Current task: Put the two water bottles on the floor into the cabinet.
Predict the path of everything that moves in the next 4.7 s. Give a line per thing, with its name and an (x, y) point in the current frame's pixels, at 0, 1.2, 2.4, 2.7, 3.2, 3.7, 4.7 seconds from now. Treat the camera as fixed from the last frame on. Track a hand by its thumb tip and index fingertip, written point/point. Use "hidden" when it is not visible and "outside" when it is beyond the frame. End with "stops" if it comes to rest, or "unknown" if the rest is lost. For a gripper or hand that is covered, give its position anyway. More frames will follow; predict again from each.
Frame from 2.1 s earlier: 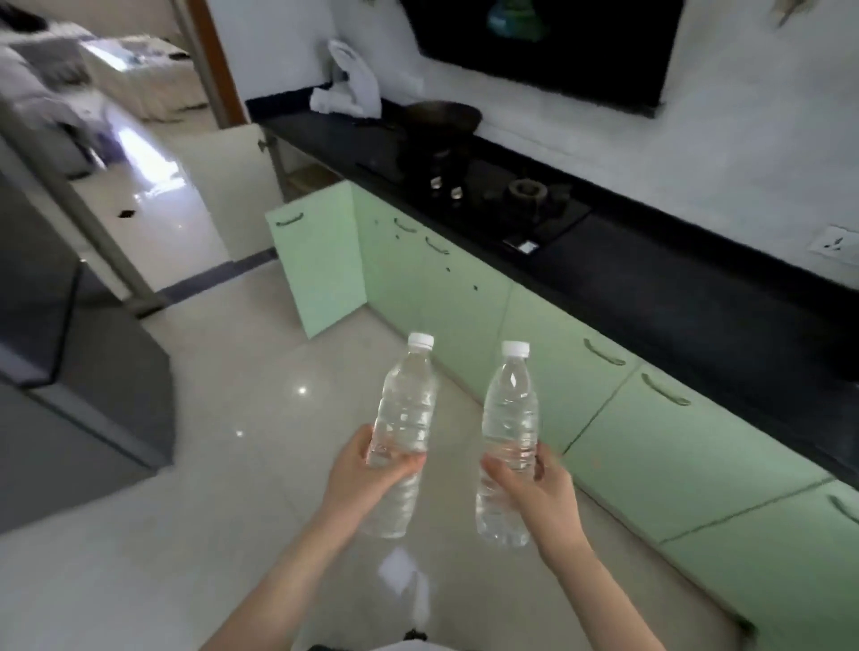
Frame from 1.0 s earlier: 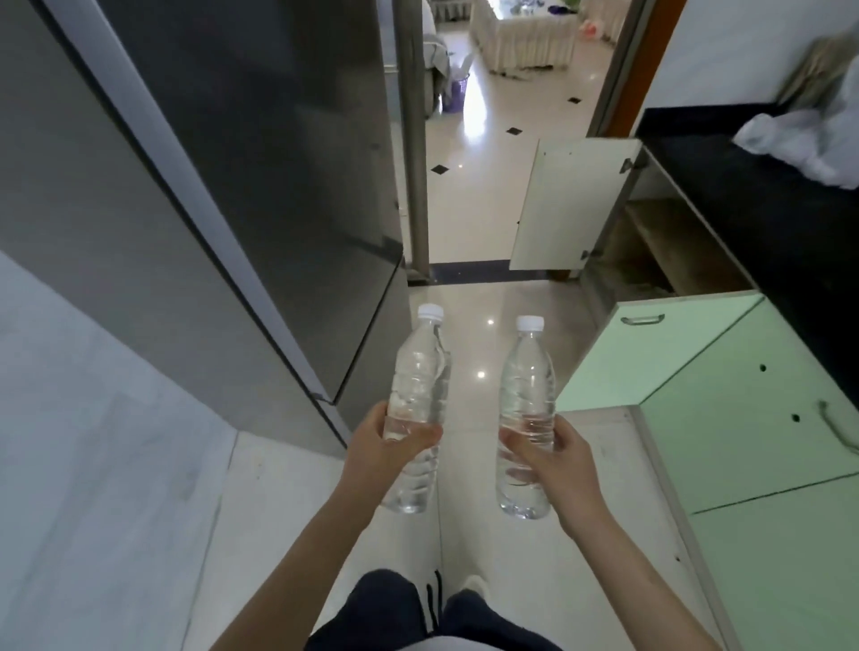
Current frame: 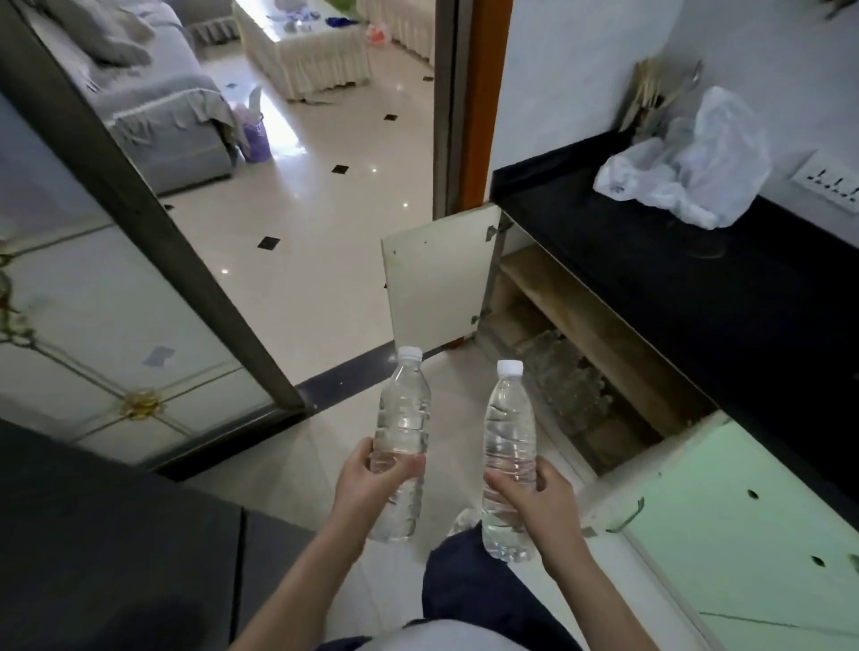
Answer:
clear ribbed water bottle with white cap: (400, 444) (492, 260) (506, 366) (526, 360) (548, 380) (544, 383) (550, 378)
clear tapered water bottle with white cap: (509, 460) (549, 299) (532, 399) (557, 407) (575, 416) (571, 413) (574, 405)
left hand: (424, 459)/(405, 444) (493, 270)/(486, 272) (505, 372)/(508, 370) (523, 369)/(528, 365) (543, 389)/(546, 386) (543, 390)/(544, 389) (537, 388)/(539, 375)
right hand: (486, 476)/(501, 465) (529, 291)/(539, 300) (521, 397)/(526, 396) (545, 399)/(548, 403) (560, 409)/(564, 409) (562, 408)/(565, 410) (560, 408)/(571, 406)

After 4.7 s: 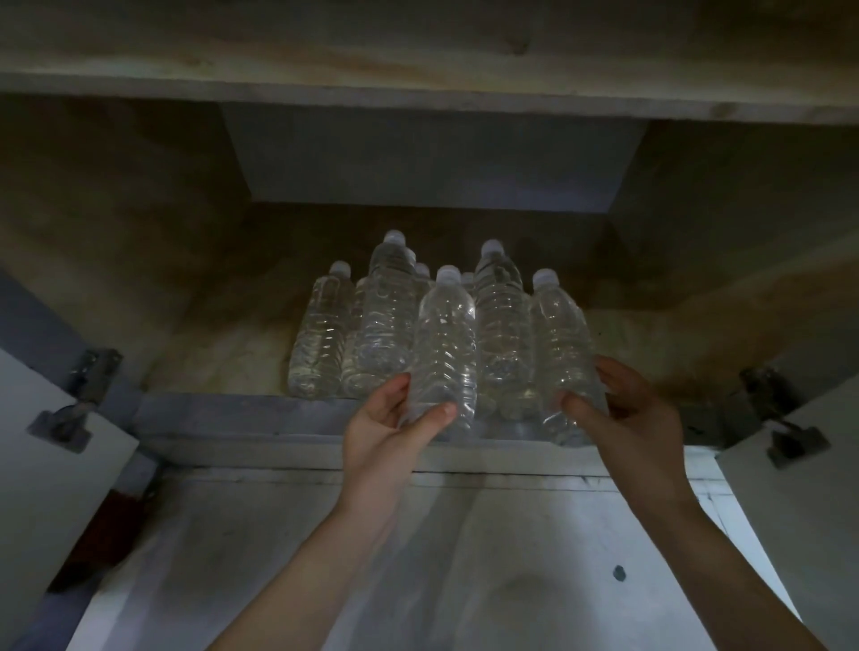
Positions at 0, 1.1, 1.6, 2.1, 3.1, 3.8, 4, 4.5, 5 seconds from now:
clear ribbed water bottle with white cap: (444, 356) (445, 324) (445, 321) (441, 309) stops
clear tapered water bottle with white cap: (565, 356) (559, 328) (558, 328) (550, 319) stops
left hand: (450, 411)/(413, 374) (438, 379)/(424, 376) (436, 380)/(418, 359) (356, 365)/(351, 341) (338, 382)/(312, 329) (369, 393)/(348, 329) (364, 385)/(346, 332) (360, 385)/(347, 335) (338, 387)/(315, 323)
right hand: (558, 398)/(574, 362) (552, 373)/(579, 339) (553, 382)/(582, 345) (477, 336)/(492, 274) (384, 358)/(369, 306) stops

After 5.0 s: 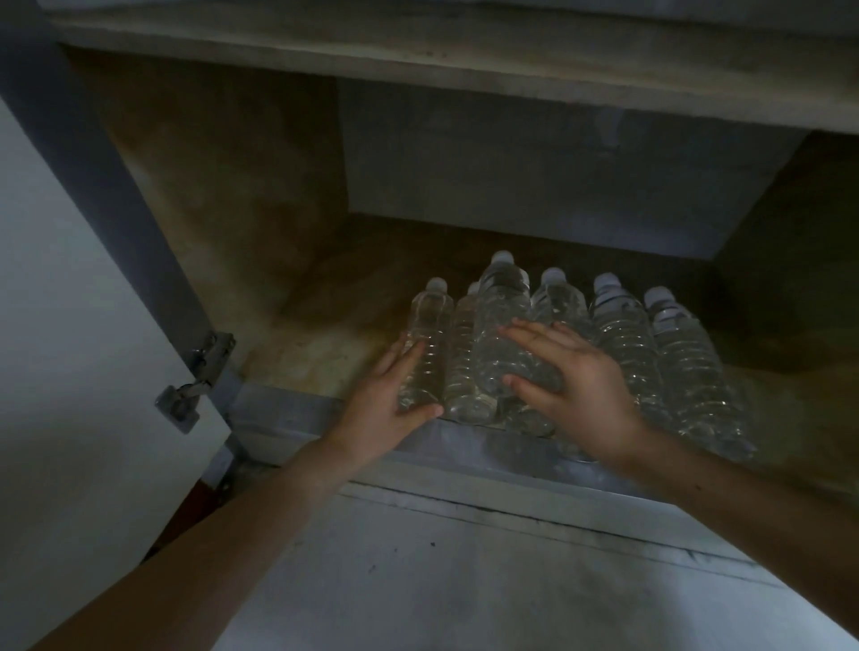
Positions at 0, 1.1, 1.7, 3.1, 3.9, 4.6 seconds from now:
left hand: (441, 405)/(423, 334) (500, 374)/(494, 314) (531, 384)/(517, 316) (652, 462)/(642, 431) (643, 451)/(640, 435) (637, 440)/(638, 429)
right hand: (507, 376)/(502, 322) (563, 386)/(564, 317) (611, 401)/(623, 322) (710, 477)/(724, 418) (752, 483)/(745, 443) (712, 461)/(723, 425)

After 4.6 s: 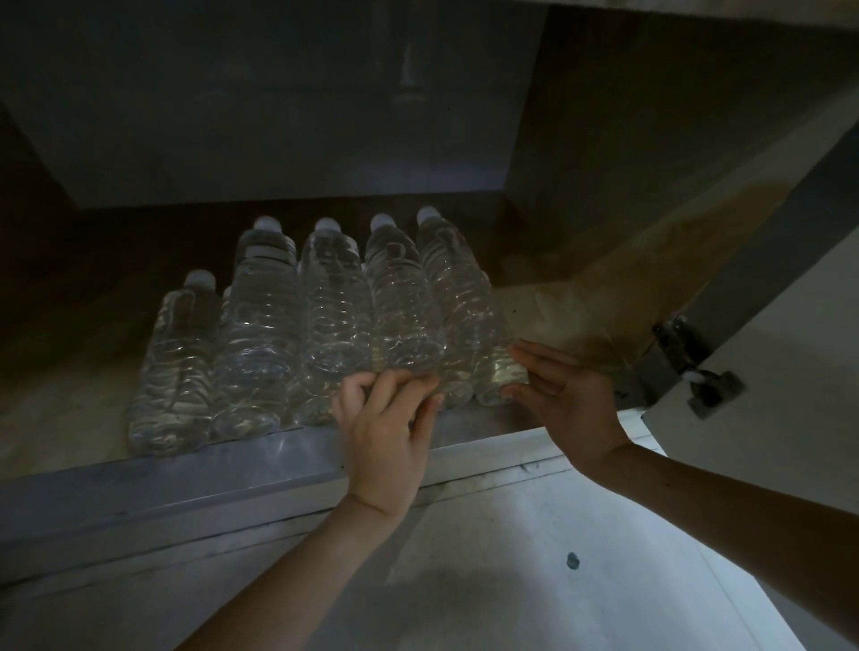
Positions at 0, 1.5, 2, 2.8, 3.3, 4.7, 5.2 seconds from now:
left hand: (435, 391)/(432, 380) (382, 407)/(319, 319) (378, 404)/(324, 319) (378, 398)/(327, 320) (398, 380)/(350, 309) (413, 360)/(399, 315) (292, 381)/(273, 313)
right hand: (503, 387)/(503, 350) (457, 392)/(451, 369) (456, 391)/(448, 370) (455, 389)/(448, 367) (461, 372)/(464, 349) (468, 351)/(467, 296) (344, 369)/(328, 301)

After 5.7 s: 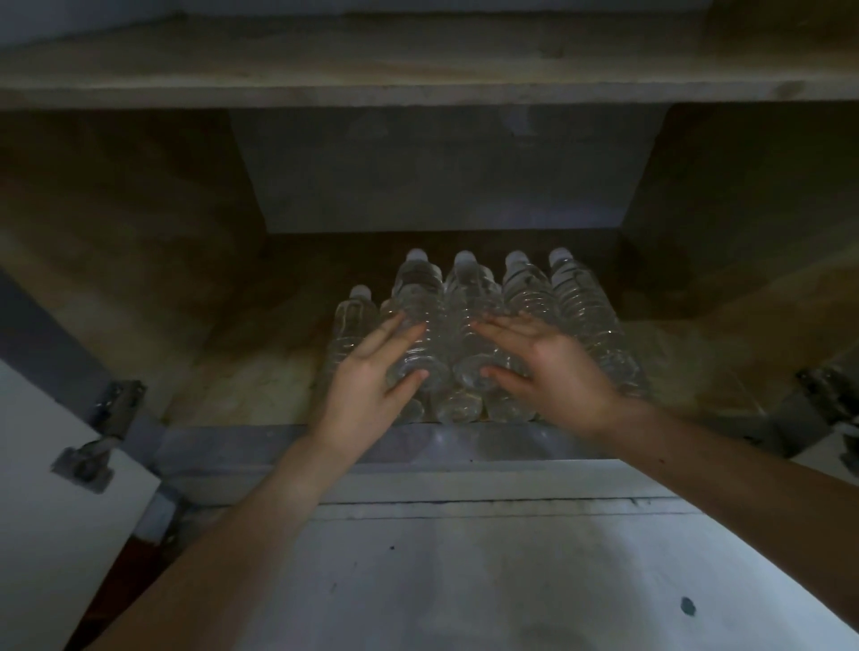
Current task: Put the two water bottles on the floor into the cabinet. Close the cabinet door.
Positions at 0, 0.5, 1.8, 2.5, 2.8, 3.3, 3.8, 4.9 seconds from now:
right hand: (485, 369)/(472, 316) (491, 373)/(484, 331) unknown

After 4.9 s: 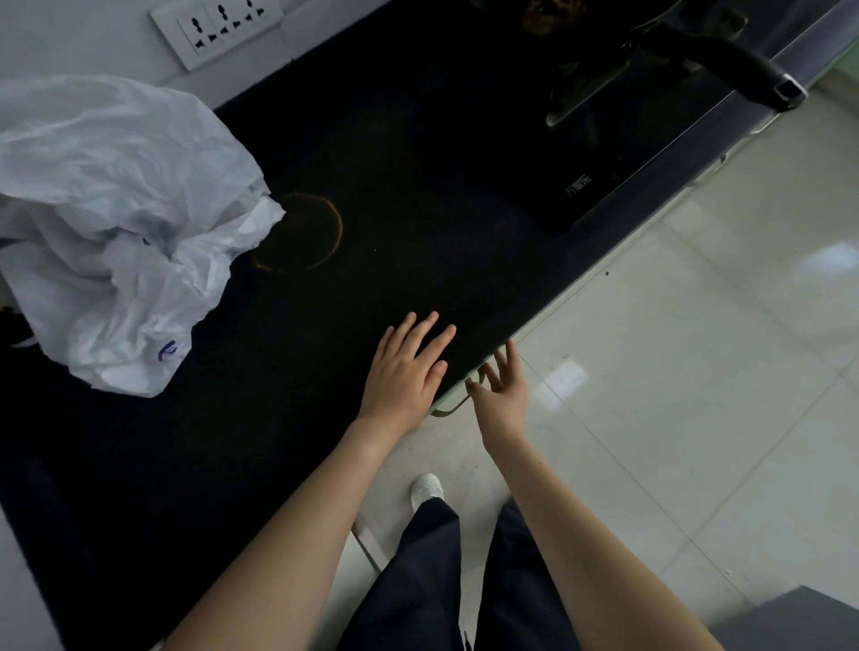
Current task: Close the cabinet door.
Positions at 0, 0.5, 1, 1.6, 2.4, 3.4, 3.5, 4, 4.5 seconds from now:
light green cabinet door: (503, 352) (507, 349) (459, 624) stops
light green cabinet door: (346, 584) (346, 584) (346, 584) (346, 584) (346, 584) outside (333, 635) (332, 532) (324, 516)
left hand: (438, 358)/(446, 324) (441, 360)/(448, 324) (412, 350)/(410, 307) (322, 499)/(302, 463) outside outside (369, 645)/outside (383, 510)/(331, 542) (365, 466)/(314, 505)
right hand: (471, 388)/(509, 337) (473, 386)/(503, 332) (533, 334)/(544, 283) (398, 432)/(386, 388) outside/(241, 628) (323, 496)/(286, 508) (338, 479)/(297, 493) (354, 457)/(312, 454) (357, 452)/(312, 453)

